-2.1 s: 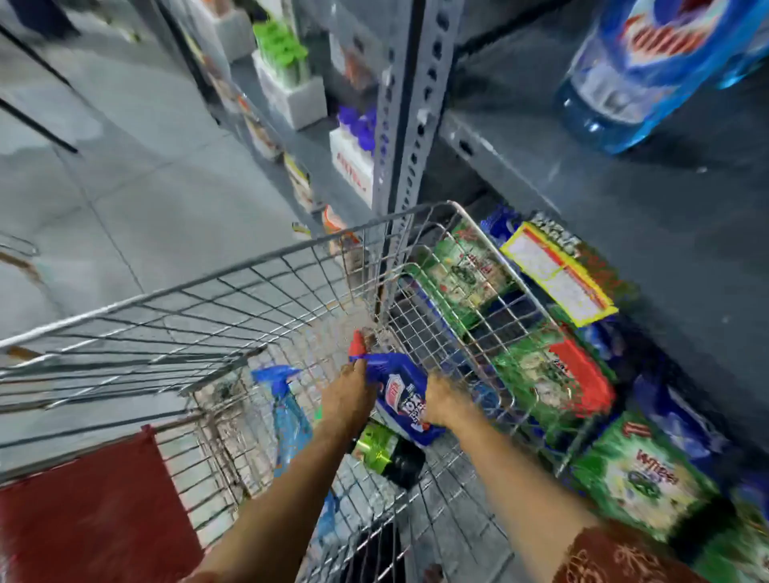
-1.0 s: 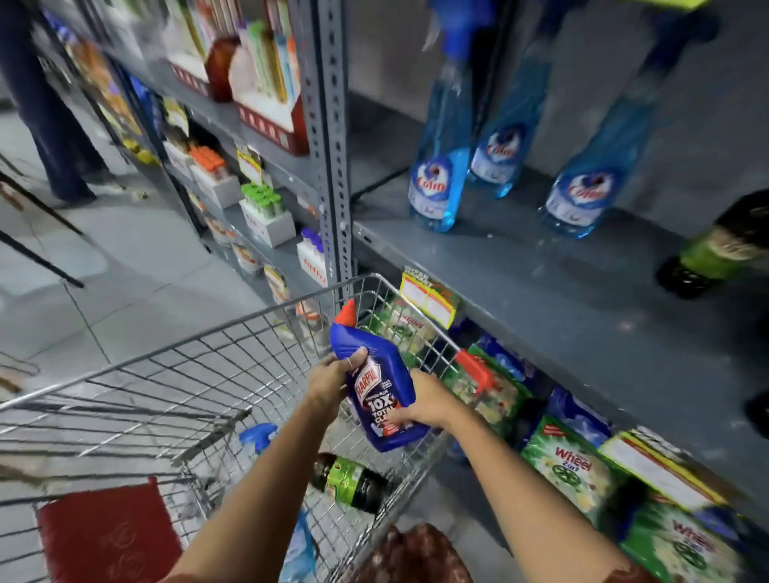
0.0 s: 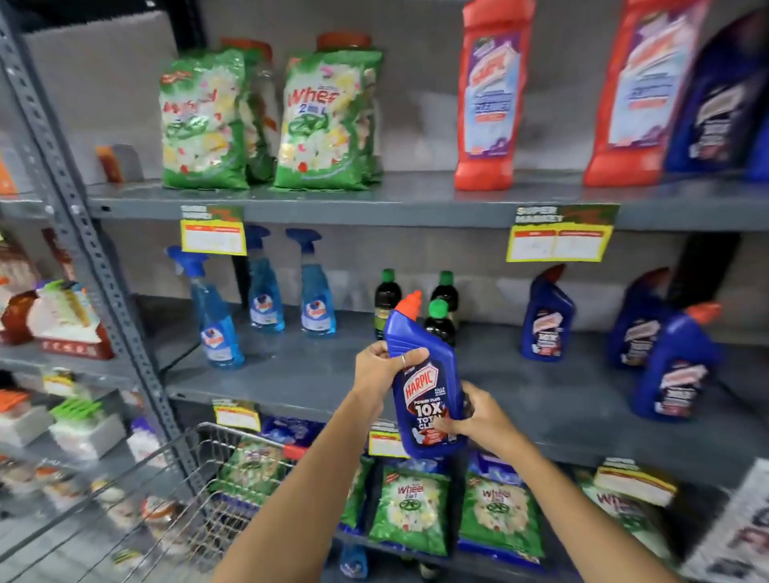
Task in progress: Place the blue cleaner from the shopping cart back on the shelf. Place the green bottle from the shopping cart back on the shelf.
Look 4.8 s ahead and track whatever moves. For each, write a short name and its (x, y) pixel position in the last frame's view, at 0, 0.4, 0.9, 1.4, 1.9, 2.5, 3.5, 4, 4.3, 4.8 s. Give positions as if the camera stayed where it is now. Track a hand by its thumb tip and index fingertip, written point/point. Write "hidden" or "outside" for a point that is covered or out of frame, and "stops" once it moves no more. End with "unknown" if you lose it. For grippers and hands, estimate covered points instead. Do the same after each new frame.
blue Harpic cleaner bottle: (425, 385) (524, 368) (552, 360) (555, 353) (552, 360) stops
dark Sunny bottle with green cap: outside outside outside outside outside outside (186, 579) (186, 493) (255, 465) (330, 399)
left hand: (432, 361)/(419, 355) (536, 358)/(514, 341) (561, 348)/(541, 333) (500, 344)/(485, 336) (261, 444)/(259, 439) outside (158, 533)/(135, 549) (197, 410)/(201, 407) (260, 372)/(264, 365) (321, 332)/(329, 328)
right hand: (436, 428)/(442, 396) (528, 412)/(538, 391) (554, 396)/(566, 376) (522, 395)/(536, 393) (294, 469)/(301, 467) outside outside (217, 515)/(200, 523) (287, 496)/(259, 484) (347, 417)/(343, 394)

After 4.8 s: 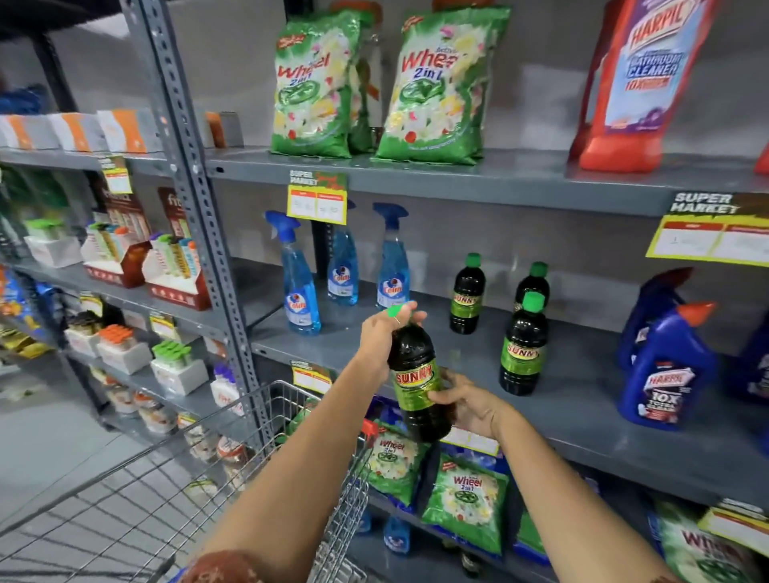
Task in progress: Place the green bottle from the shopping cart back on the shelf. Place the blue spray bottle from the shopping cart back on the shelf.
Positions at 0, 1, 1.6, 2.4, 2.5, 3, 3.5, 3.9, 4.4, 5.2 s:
dark Sunny bottle with green cap: (417, 379) (449, 328) stops
blue Colin spray bottle: outside outside outside outside outside outside outside (235, 573) (260, 439) (348, 346)
left hand: (412, 310)/(421, 307) (460, 298)/(467, 290) (342, 344)/(357, 334) (171, 562)/(178, 557) outside outside outside (209, 521)/(215, 544) (240, 383)/(239, 413) (347, 294)/(321, 326)
right hand: (429, 400)/(423, 376) (448, 354)/(465, 343) (380, 401)/(388, 392) (223, 562)/(221, 552) outside/(218, 580) outside outside outside/(245, 570) (287, 461)/(289, 434) (366, 379)/(371, 361)

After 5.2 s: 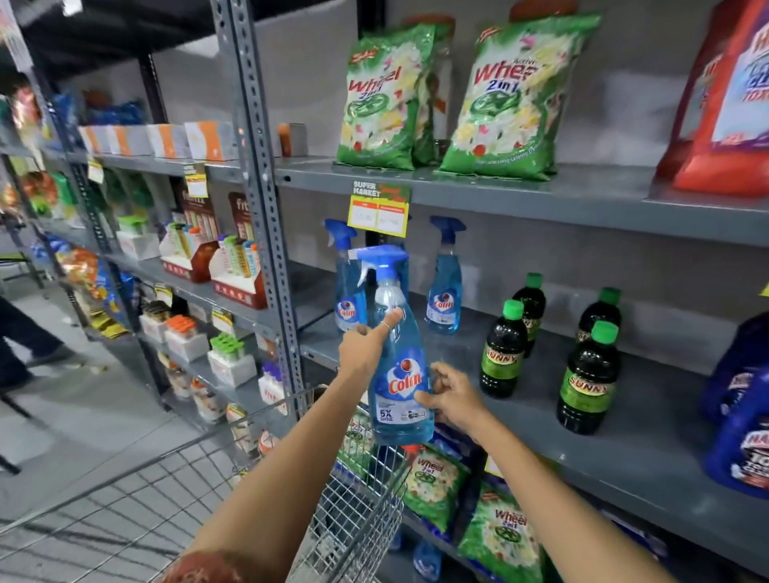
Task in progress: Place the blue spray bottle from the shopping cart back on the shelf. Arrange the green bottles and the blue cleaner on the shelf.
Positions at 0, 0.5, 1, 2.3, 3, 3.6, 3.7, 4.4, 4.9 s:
blue Colin spray bottle: (398, 361) (403, 318) (410, 309) stops
left hand: (401, 308)/(372, 338) (400, 291)/(394, 307) (410, 298)/(404, 302) (367, 328)/(340, 316) (460, 354)/(447, 345) (510, 388)/(491, 368) (511, 388)/(492, 370) (525, 392)/(515, 379) (685, 435)/(664, 405)
right hand: (413, 397)/(420, 378) (410, 350)/(417, 335) (413, 348)/(425, 333) (415, 370)/(434, 349) (531, 389)/(539, 382) (559, 410)/(607, 401) (560, 410)/(608, 400) (677, 453)/(699, 438) outside

